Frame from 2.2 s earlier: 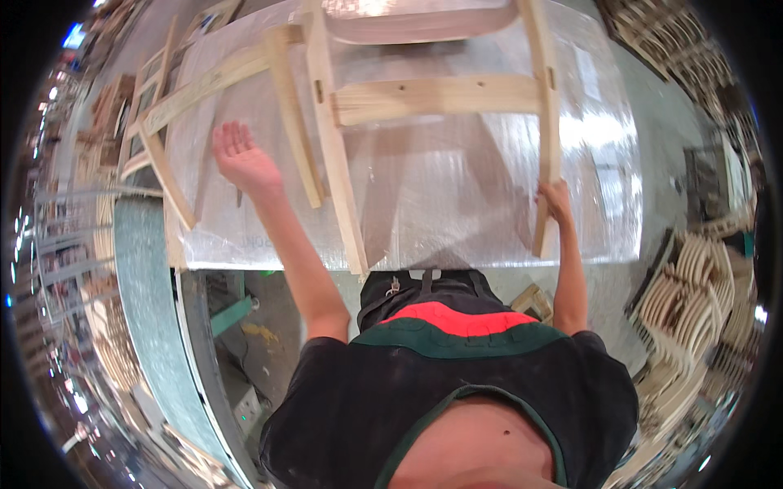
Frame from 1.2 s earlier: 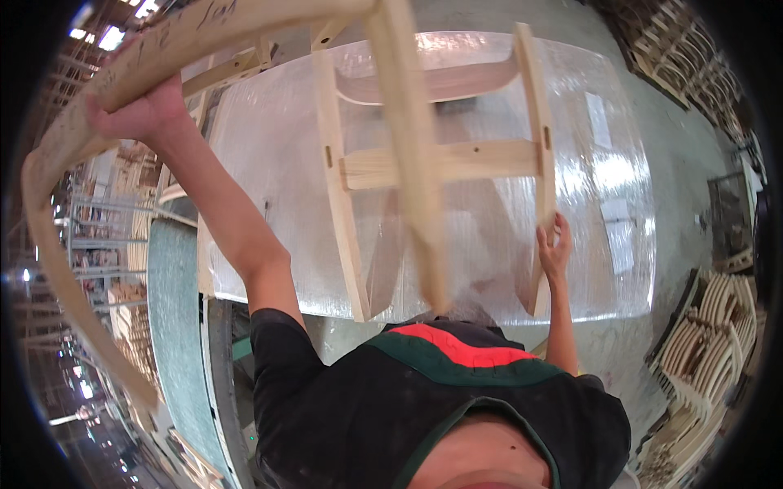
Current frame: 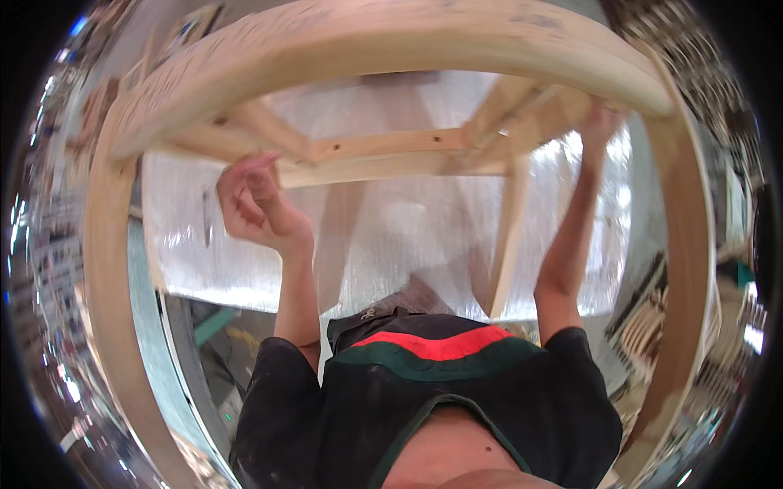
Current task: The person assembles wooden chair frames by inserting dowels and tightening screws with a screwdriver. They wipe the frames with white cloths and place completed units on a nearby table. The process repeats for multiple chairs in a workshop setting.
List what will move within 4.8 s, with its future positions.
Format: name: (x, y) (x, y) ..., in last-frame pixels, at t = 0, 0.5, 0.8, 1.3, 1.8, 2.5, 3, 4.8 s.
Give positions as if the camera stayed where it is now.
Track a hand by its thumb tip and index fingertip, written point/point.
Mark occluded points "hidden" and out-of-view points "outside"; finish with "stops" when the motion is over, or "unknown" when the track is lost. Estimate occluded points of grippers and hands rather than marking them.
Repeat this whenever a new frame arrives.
wooden chair front leg frame with handwriting: (391, 37) (325, 74) (400, 22) (432, 22) (419, 22) (423, 31) (390, 27) (390, 27)
slim metal ratchet tool: (207, 218) (207, 218) (207, 218) (207, 218) (207, 218) (220, 222) (376, 230) (440, 136)
small metal hex key: hidden hidden hidden hidden hidden hidden (436, 212) (563, 150)
left hand: (255, 177)/(242, 150) (221, 146)/(212, 139) (225, 131)/(226, 121) (228, 132)/(224, 120) (225, 136)/(224, 123) (225, 228)/(220, 227) (370, 247)/(371, 235) (435, 138)/(440, 132)
right hand: (579, 85)/(586, 68) (624, 108)/(631, 99) (630, 97)/(630, 87) (631, 97)/(635, 87) (619, 88)/(617, 84) (587, 83)/(590, 77) (403, 211)/(403, 192) (548, 142)/(557, 140)

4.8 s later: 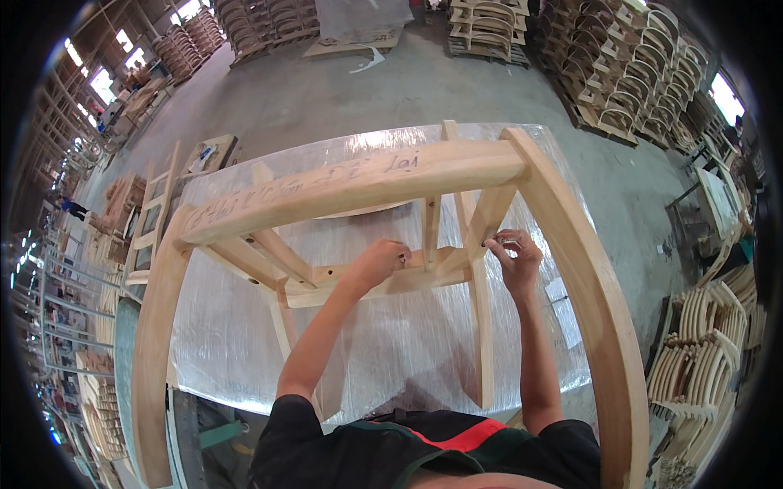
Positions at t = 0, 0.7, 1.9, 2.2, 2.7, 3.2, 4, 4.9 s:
slim metal ratchet tool: (401, 258) (403, 255) (400, 259) (391, 256) (391, 259) (392, 255) (292, 291) (239, 288)
small metal hex key: (504, 244) (499, 245) (505, 238) (500, 247) (509, 245) (500, 249) (329, 272) (330, 265)
left hand: (404, 261)/(407, 256) (405, 262)/(402, 255) (396, 260)/(402, 255) (403, 263)/(408, 251) (407, 266)/(407, 253) (407, 263)/(406, 254) (303, 301)/(292, 291) (253, 281)/(247, 282)
right hand: (490, 243)/(497, 238) (486, 245)/(495, 244) (483, 240)/(497, 249) (487, 244)/(491, 241) (490, 244)/(494, 236) (493, 242)/(497, 238) (329, 265)/(327, 260) (322, 269)/(336, 261)

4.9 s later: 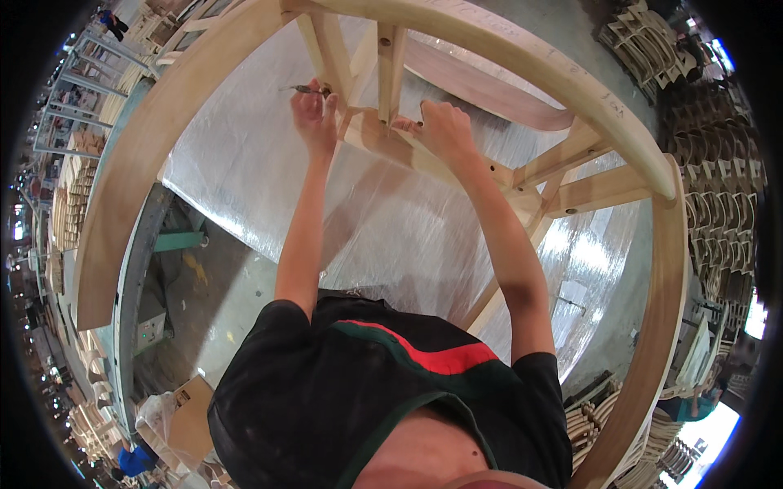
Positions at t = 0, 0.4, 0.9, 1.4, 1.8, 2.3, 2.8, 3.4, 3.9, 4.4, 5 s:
wooden chair front leg frame with handwriting: (514, 49) (514, 49) (514, 49) (514, 49) (514, 49) (514, 49) (514, 49) (449, 54) (210, 2) (243, 43) (240, 42)
slim metal ratchet tool: (306, 90) (304, 83) (300, 94) (302, 89) (304, 90) (306, 92) (322, 125) (280, 196) (231, 127) stops
small metal hex key: (420, 122) (416, 121) (415, 117) (411, 128) (412, 121) (412, 124) (376, 142) hidden hidden hidden hidden
left hand: (326, 91)/(318, 88) (312, 82)/(303, 75) (312, 82)/(302, 74) (309, 80)/(305, 74) (314, 81)/(305, 77) (327, 87)/(321, 83) (316, 110)/(335, 112) (287, 183)/(292, 189) (239, 139)/(224, 131) (238, 146)/(220, 137) (228, 132)/(211, 126)
right hand: (409, 121)/(428, 123) (413, 117)/(431, 122) (407, 121)/(421, 124) (411, 126)/(422, 124) (411, 127)/(418, 126) (413, 125)/(416, 123) (388, 131)/(393, 108) (602, 114)/(583, 91) outside (252, 47)/(271, 35) (320, 166)/(354, 167)

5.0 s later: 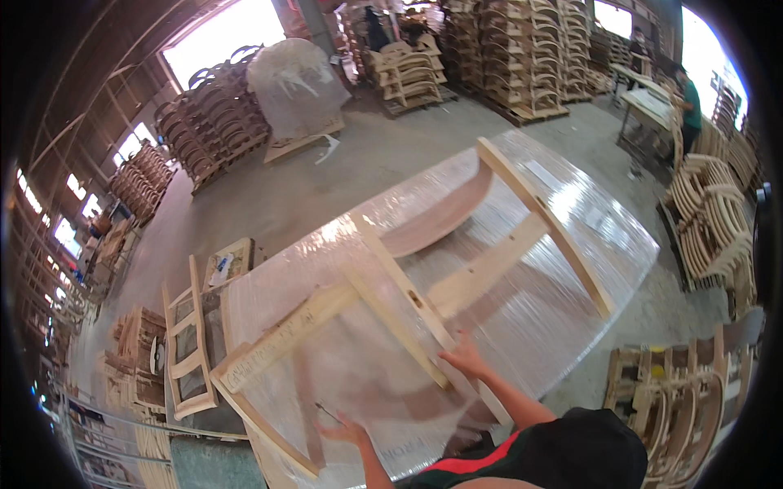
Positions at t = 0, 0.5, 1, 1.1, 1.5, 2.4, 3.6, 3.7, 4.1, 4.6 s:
wooden chair back frame with curved backrest: (487, 267) (582, 349) (649, 444) (684, 421) hidden hidden hidden hidden hidden hidden
left hand: (339, 413)/(316, 423) (550, 375)/(538, 350) (662, 421)/(653, 414) (686, 409)/(677, 399) unknown
right hand: (440, 354)/(454, 334) (644, 447)/(633, 444) unknown

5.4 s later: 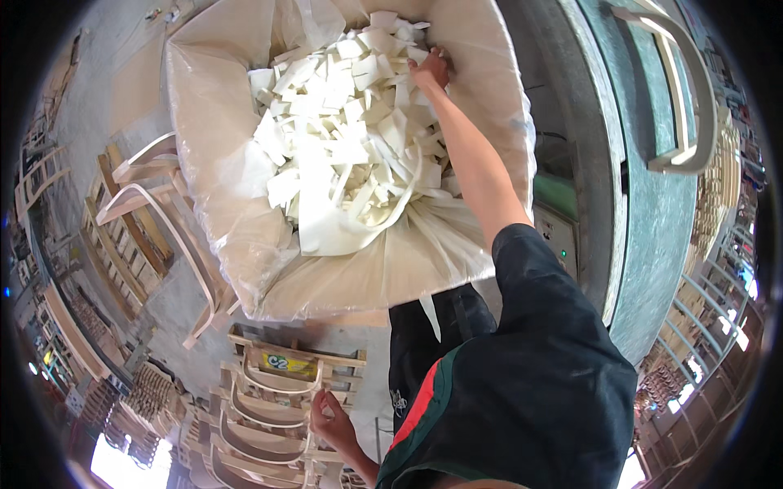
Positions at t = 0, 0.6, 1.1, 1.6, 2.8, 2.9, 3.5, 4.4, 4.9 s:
white foam pad: (417, 56) (376, 70) (427, 54) (405, 61) (249, 393) (278, 402) (333, 477) (306, 464) (305, 464)
bunch of white foam pads: hidden hidden (386, 81) (324, 113) (282, 421) (315, 438) outside (314, 483) outside
left hand: (330, 394)/(324, 390) (342, 119)/(333, 108) (381, 86)/(376, 75) (334, 116)/(327, 107) (279, 424)/(261, 415) (309, 438)/(296, 436) outside (315, 486)/(315, 480) outside
right hand: (410, 64)/(430, 56) (379, 73)/(383, 62) (421, 41)/(416, 40) (396, 53)/(383, 52) (260, 428)/(254, 419) (283, 431)/(278, 423) (324, 485)/(324, 482) (310, 477)/(305, 474) outside

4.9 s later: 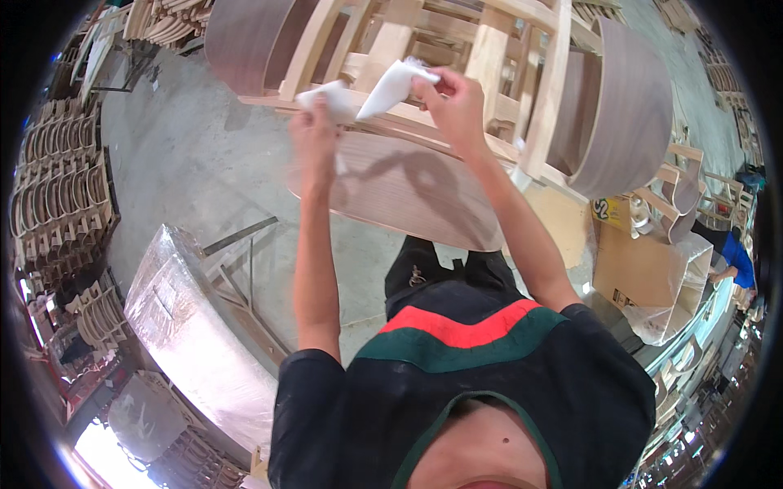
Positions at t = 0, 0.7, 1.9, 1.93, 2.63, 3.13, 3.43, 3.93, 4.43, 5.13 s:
wooden chair back frame with curved backrest: (453, 6) outside outside outside outside outside outside outside outside hidden
bunch of white foam pads: (325, 99) (259, 84) (561, 15) (560, 15) outside outside outside outside hidden hidden
left hand: (328, 95)/(336, 99) (293, 73)/(273, 81) (559, 56)/(545, 57) (560, 56)/(546, 57) (539, 10)/(521, 17) outside outside/(330, 0) (334, 2)/(323, 4) outside (642, 257)/(655, 242)
right hand: (411, 84)/(413, 78) (315, 77)/(326, 73) (560, 7)/(559, 7) (560, 7)/(559, 6) outside outside outside outside (646, 124)/(648, 106) (531, 411)/(531, 412)

